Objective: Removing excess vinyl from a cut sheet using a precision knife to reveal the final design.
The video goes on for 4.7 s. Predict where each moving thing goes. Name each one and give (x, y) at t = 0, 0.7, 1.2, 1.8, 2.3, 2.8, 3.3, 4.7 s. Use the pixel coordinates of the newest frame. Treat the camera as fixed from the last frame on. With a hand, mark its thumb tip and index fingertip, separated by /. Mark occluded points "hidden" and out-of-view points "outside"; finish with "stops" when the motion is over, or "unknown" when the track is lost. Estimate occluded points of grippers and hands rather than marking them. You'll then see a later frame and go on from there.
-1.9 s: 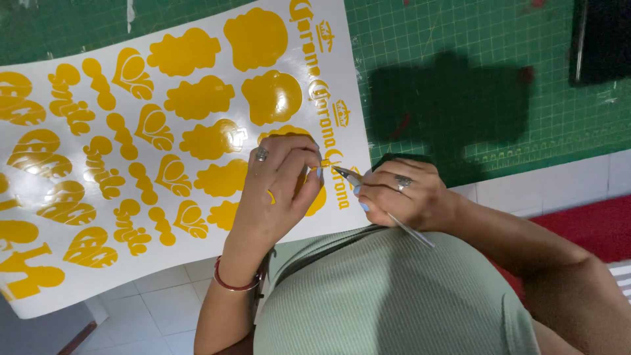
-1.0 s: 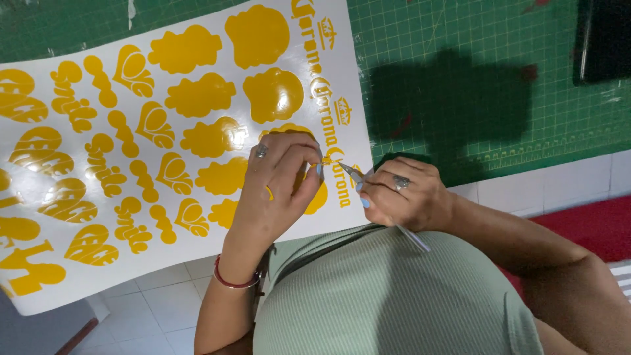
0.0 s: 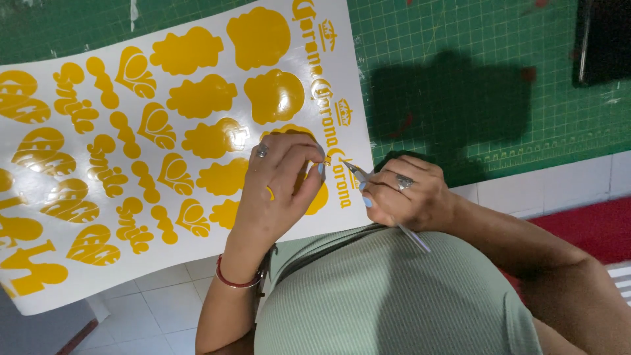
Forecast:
silver precision knife: (386, 206) (402, 203) (405, 202) (407, 203) (406, 199) (429, 189) (403, 202) (390, 249)
white sheet with yellow vinyl designs: (180, 147) (180, 147) (180, 147) (180, 147) (180, 147) (180, 147) (180, 150) (156, 161)
thin yellow vinyl sliver: (335, 157) (360, 156) (362, 155) (363, 156) (361, 155) (362, 155) (361, 157) (306, 203)
left hand: (318, 163)/(320, 159) (335, 173)/(331, 162) (333, 183)/(341, 164) (339, 191)/(347, 162) (336, 194)/(333, 162) (329, 184)/(329, 160) (345, 182)/(353, 155) (338, 171)/(338, 132)
right hand: (364, 198)/(368, 191) (382, 192)/(383, 187) (387, 192)/(384, 186) (388, 193)/(387, 187) (385, 186)/(385, 179) (406, 167)/(402, 175) (379, 199)/(385, 186) (367, 227)/(349, 233)

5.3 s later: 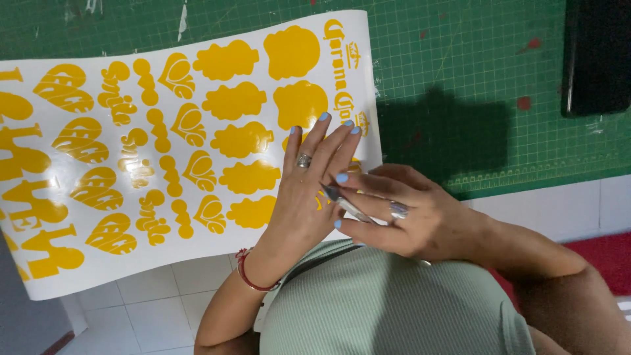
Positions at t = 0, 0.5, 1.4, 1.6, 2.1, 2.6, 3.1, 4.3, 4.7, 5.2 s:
silver precision knife: (375, 223) (444, 166) (378, 188) (371, 189) (376, 188) (389, 182) (379, 123) (379, 113) (412, 66) (407, 66)
thin yellow vinyl sliver: (323, 196) (304, 208) (308, 210) (309, 210) (307, 209) (306, 207) (315, 201) (312, 197) (308, 187) (302, 161)
left hand: (348, 175)/(358, 135) (336, 180)/(339, 153) (334, 186)/(336, 167) (334, 185)/(334, 169) (333, 186)/(335, 167) (333, 187)/(338, 167) (335, 183)/(337, 160) (333, 182)/(339, 161) (336, 173)/(342, 155) (328, 138)/(333, 119)
right hand: (347, 228)/(348, 223) (424, 174)/(403, 163) (372, 185)/(369, 186) (362, 187)/(362, 189) (367, 189)/(369, 189) (374, 186)/(372, 182) (372, 126)/(365, 128) (373, 124)/(363, 116) (393, 66)/(364, 74) (387, 71)/(378, 88)

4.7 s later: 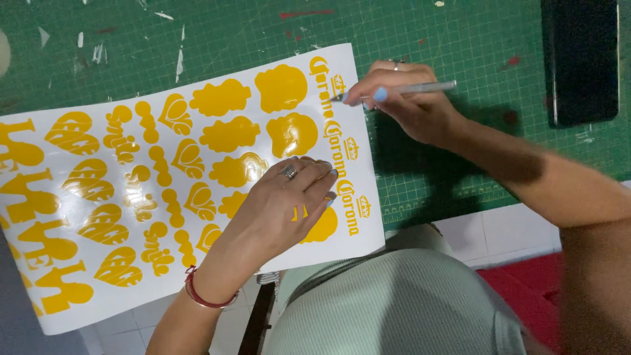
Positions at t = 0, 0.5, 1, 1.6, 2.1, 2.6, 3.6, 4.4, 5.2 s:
silver precision knife: (394, 92) (391, 91) (387, 94) (386, 98) (385, 95) (385, 96) (383, 96) (387, 82) (383, 87)
thin yellow vinyl sliver: (305, 210) (297, 185) (297, 172) (297, 159) (295, 159) (293, 159) (270, 133) (279, 129) (283, 124)
left hand: (330, 196)/(336, 178) (321, 162)/(324, 144) (314, 152)/(317, 125) (316, 139)/(319, 115) (313, 142)/(321, 124) (313, 144)/(318, 121) (309, 126)/(321, 112) (309, 109)/(314, 102) (315, 110)/(322, 99)
right hand: (376, 94)/(351, 100) (372, 97)/(367, 112) (363, 102)/(357, 110) (362, 108)/(350, 104) (359, 96)/(350, 104) (361, 97)/(348, 103) (362, 100)/(345, 102) (367, 75)/(351, 82) (363, 82)/(348, 87)

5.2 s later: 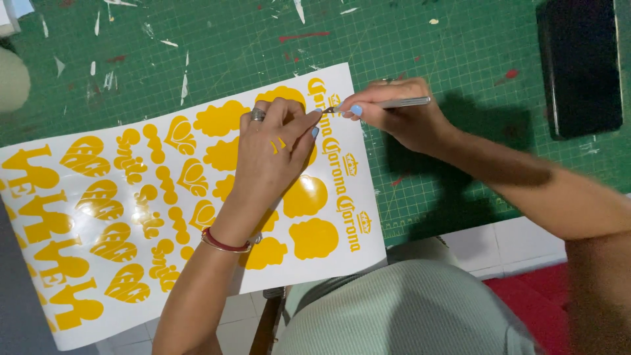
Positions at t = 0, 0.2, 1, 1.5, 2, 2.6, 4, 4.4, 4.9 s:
silver precision knife: (377, 106) (377, 103) (383, 78) (377, 83) (376, 84) (377, 81) (386, 75) (382, 75) (378, 76)
thin yellow vinyl sliver: (282, 143) (265, 131) (273, 133) (274, 130) (280, 128) (258, 114) (265, 123) (268, 122) (275, 118)
left hand: (312, 129)/(319, 118) (307, 122)/(317, 114) (303, 119)/(307, 107) (302, 117)/(310, 99) (305, 117)/(317, 101) (301, 112)/(315, 95) (305, 110)/(305, 108) (305, 107)/(307, 103) (309, 106)/(313, 94)
right hand: (357, 102)/(343, 106) (358, 103)/(342, 103) (352, 70)/(349, 86) (350, 73)/(348, 90) (351, 75)/(351, 94) (349, 76)/(343, 90) (361, 60)/(357, 76) (358, 63)/(354, 80) (355, 62)/(353, 81)

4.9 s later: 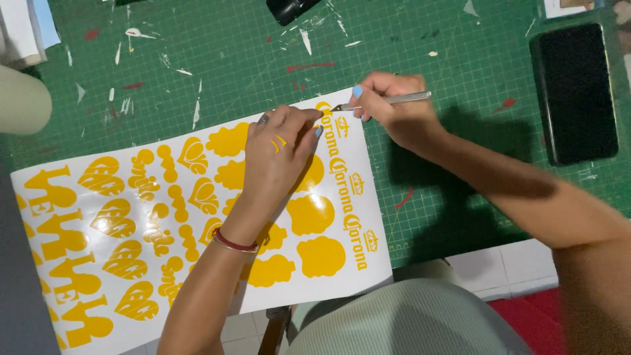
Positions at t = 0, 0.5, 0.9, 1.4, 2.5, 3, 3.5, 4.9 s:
silver precision knife: (381, 102) (382, 100) (382, 98) (382, 96) (382, 97) (383, 96) (381, 98) (363, 118)
thin yellow vinyl sliver: (282, 140) (286, 138) (278, 131) (275, 128) (277, 129) (276, 130) (275, 128) (248, 127)
small yellow vinyl scrap: hidden hidden hidden (326, 111) hidden hidden hidden (306, 113)
left hand: (314, 129)/(318, 117) (319, 129)/(326, 117) (315, 126)/(327, 115) (310, 123)/(322, 117) (312, 123)/(323, 116) (312, 123)/(324, 115) (312, 121)/(324, 114) (296, 114)/(297, 113)
right hand: (359, 88)/(356, 106) (358, 86)/(357, 104) (355, 87)/(351, 105) (360, 85)/(355, 103) (357, 86)/(354, 105) (360, 85)/(356, 104) (355, 88)/(352, 104) (341, 113)/(333, 112)

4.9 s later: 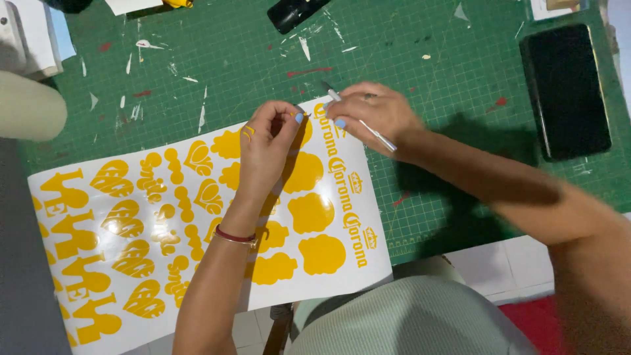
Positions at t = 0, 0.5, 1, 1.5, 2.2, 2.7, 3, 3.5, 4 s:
silver precision knife: (360, 119) (362, 123) (351, 208) (344, 233) (307, 262) (320, 265) (368, 217) (337, 231) (337, 254)
thin yellow vinyl sliver: (250, 129) (243, 186) (234, 258) (262, 299) (278, 257) (286, 234) (273, 245) (308, 229) hidden
small yellow vinyl scrap: (306, 115) (287, 146) (302, 217) (303, 241) (280, 252) (262, 260) (266, 246) (301, 229) (295, 228)
left hand: (297, 117)/(297, 115) (281, 151)/(280, 150) (291, 219)/(280, 196) (307, 240)/(284, 221) (303, 216)/(294, 191) (300, 215)/(294, 189) (296, 228)/(294, 202) (325, 219)/(324, 200) (323, 222)/(323, 201)
right hand: (339, 115)/(331, 114) (341, 125)/(333, 121) (316, 227)/(309, 205) (315, 242)/(311, 238) (283, 259)/(288, 260) (309, 264)/(280, 258) (341, 224)/(328, 215) (321, 247)/(319, 245) (322, 250)/(309, 250)

